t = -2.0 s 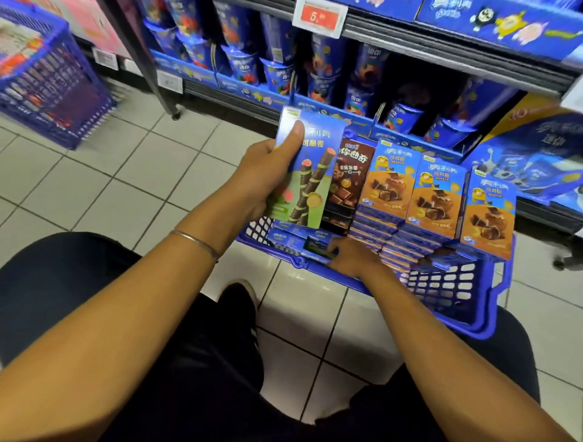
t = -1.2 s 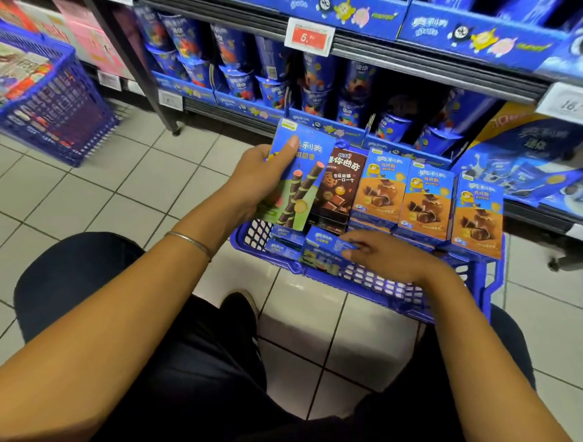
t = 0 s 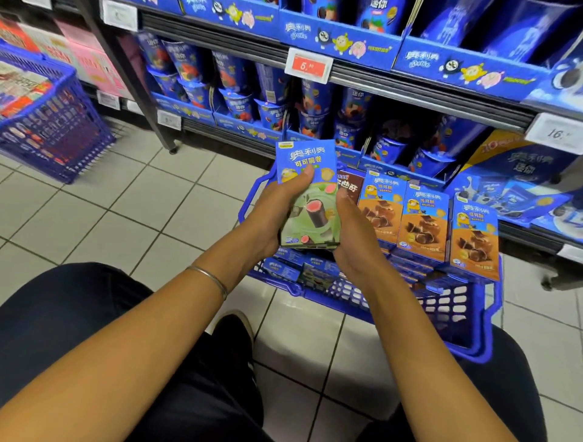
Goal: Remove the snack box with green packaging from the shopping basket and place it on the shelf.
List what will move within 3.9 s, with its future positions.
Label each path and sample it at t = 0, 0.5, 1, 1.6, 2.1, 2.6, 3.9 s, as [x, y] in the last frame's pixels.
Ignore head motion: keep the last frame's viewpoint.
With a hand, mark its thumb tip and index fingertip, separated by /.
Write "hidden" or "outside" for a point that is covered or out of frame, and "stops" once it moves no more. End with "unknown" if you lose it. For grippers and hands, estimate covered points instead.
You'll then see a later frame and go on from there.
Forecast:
green wafer roll box: [308, 193] [303, 169] [309, 174] [284, 152] [296, 191] hidden hidden
green wafer roll box: [319, 273] [318, 273] [319, 277] [334, 249] [344, 197] [324, 182] [297, 173]
left hand: [315, 175]/[322, 183] [307, 169]/[316, 167] [311, 163]/[325, 172] [288, 142]/[298, 145] [304, 146]/[340, 167] [319, 155]/[342, 166] [285, 148]/[313, 162]
right hand: [339, 189]/[319, 186] [322, 279]/[329, 269] [330, 288]/[338, 273] [355, 228]/[353, 223] [377, 135]/[371, 179] [348, 154]/[328, 156] [287, 278]/[297, 245]

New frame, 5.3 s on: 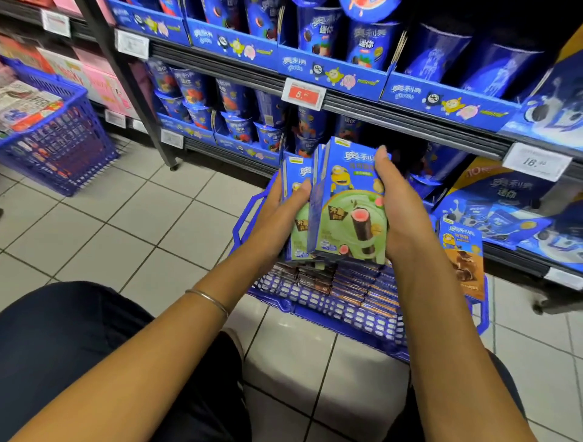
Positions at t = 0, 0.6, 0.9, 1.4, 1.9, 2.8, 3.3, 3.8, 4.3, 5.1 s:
green wafer roll box: [299, 208] [295, 199] [293, 195] [289, 188] outside hidden hidden hidden hidden hidden
pair of green wafer roll boxes: [350, 200] [334, 211] [339, 209] [326, 185] hidden hidden hidden hidden hidden hidden
left hand: [311, 183]/[308, 174] [293, 179]/[332, 198] [297, 172]/[334, 193] [288, 157]/[321, 176] outside unknown
right hand: [377, 142]/[349, 167] [348, 183]/[325, 195] [354, 183]/[323, 199] [353, 172]/[317, 183] unknown

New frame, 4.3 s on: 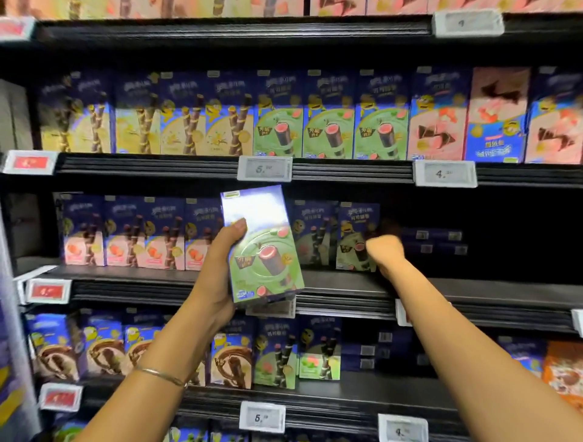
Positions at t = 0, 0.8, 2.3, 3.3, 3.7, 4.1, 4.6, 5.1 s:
green wafer roll box: hidden hidden [230, 268] [220, 264] [221, 264] [223, 264] [247, 256] [287, 254]
green wafer roll box: [262, 244] [281, 244] [316, 247] [276, 234] [273, 233] [278, 231] stops
pair of green wafer roll boxes: [357, 237] [349, 234] [349, 227] stops
left hand: [244, 223]/[266, 226] [266, 223]/[285, 224] [212, 237]/[217, 241] [199, 234]/[213, 240] [201, 235]/[218, 240] [203, 235]/[220, 242] [213, 222]/[245, 233] [228, 233]/[227, 243]
right hand: [365, 242]/[368, 240] [353, 237]/[366, 228] [321, 237]/[321, 237] [289, 245]/[295, 242] [287, 246]/[293, 244] [274, 225]/[283, 232] [259, 256]/[266, 251] [299, 254]/[295, 254]

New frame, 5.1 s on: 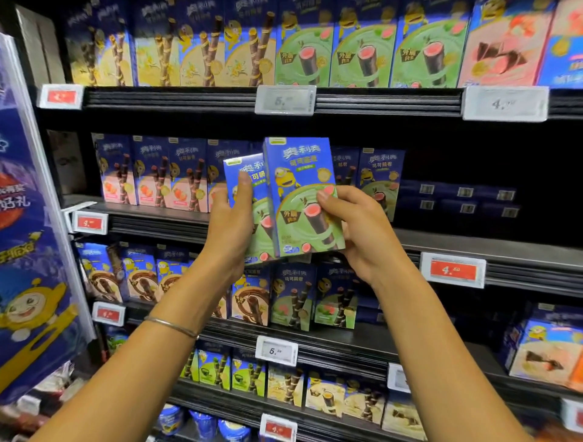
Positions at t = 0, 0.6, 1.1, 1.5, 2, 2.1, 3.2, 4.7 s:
green snack box with two wafer sticks pictured: hidden hidden hidden hidden hidden hidden [284, 193] [323, 185]
green wafer roll box: [305, 196] [346, 188] [344, 186] [336, 185] [333, 184] [334, 184] [334, 184] hidden
green wafer roll box: [251, 208] [264, 195] [262, 193] [257, 190] [267, 192] [272, 191] [389, 188] [377, 188]
left hand: [243, 170]/[245, 184] [243, 159]/[264, 179] [240, 158]/[256, 177] [234, 154]/[249, 174] [243, 157]/[258, 175] [248, 154]/[260, 172] [269, 174]/[262, 166] [323, 191]/[300, 177]
right hand: [316, 195]/[313, 196] [354, 189]/[369, 191] [358, 193]/[367, 192] [353, 195]/[356, 195] [352, 185]/[364, 193] [345, 171]/[358, 181] [403, 188]/[412, 185] [362, 173]/[370, 182]

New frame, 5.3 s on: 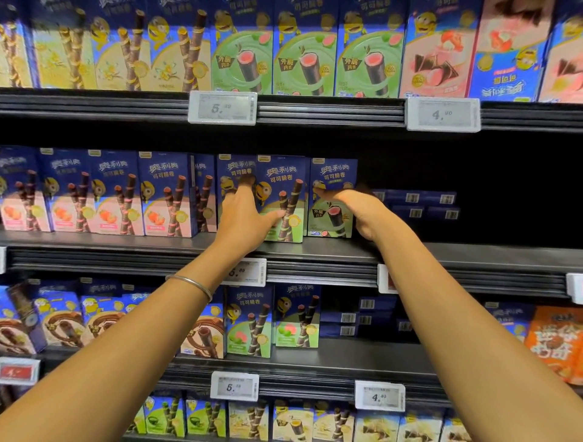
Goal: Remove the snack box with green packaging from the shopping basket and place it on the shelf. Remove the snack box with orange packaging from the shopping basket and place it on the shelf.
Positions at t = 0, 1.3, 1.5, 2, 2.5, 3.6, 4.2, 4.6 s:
left hand: [284, 209]/[254, 194] [282, 210]/[223, 194] [281, 210]/[219, 192] [283, 211]/[221, 192] [273, 194]/[204, 178] outside outside outside
right hand: [317, 194]/[323, 198] [307, 199]/[319, 205] [306, 200]/[317, 205] [304, 202]/[317, 206] [312, 196]/[319, 209] outside outside outside

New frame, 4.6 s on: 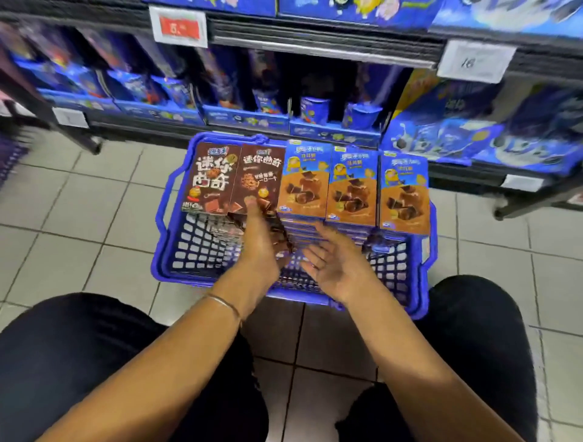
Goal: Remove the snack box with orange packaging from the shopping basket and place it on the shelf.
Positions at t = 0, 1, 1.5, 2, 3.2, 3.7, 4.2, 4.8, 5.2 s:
stack of orange and blue snack boxes: [304, 180] [304, 180] [304, 180] [306, 176] [296, 151] [306, 183] hidden hidden hidden
stack of orange and blue snack boxes: [353, 186] [353, 186] [353, 186] [356, 181] [351, 138] [349, 154] [314, 175] [299, 175] [308, 181]
left hand: [256, 197]/[297, 211] [253, 194]/[282, 210] [305, 188]/[315, 210] [310, 199]/[315, 211] [314, 202]/[313, 202] [353, 232]/[319, 199] [313, 170]/[329, 169] [305, 176]/[321, 174] [310, 183]/[326, 184]
right hand: [312, 230]/[308, 234] [301, 195]/[296, 210] [311, 194]/[301, 209] [343, 204]/[329, 217] [365, 169]/[337, 170] [371, 183]/[346, 173] [328, 204]/[329, 173] [374, 198]/[427, 186] [365, 200]/[422, 189]

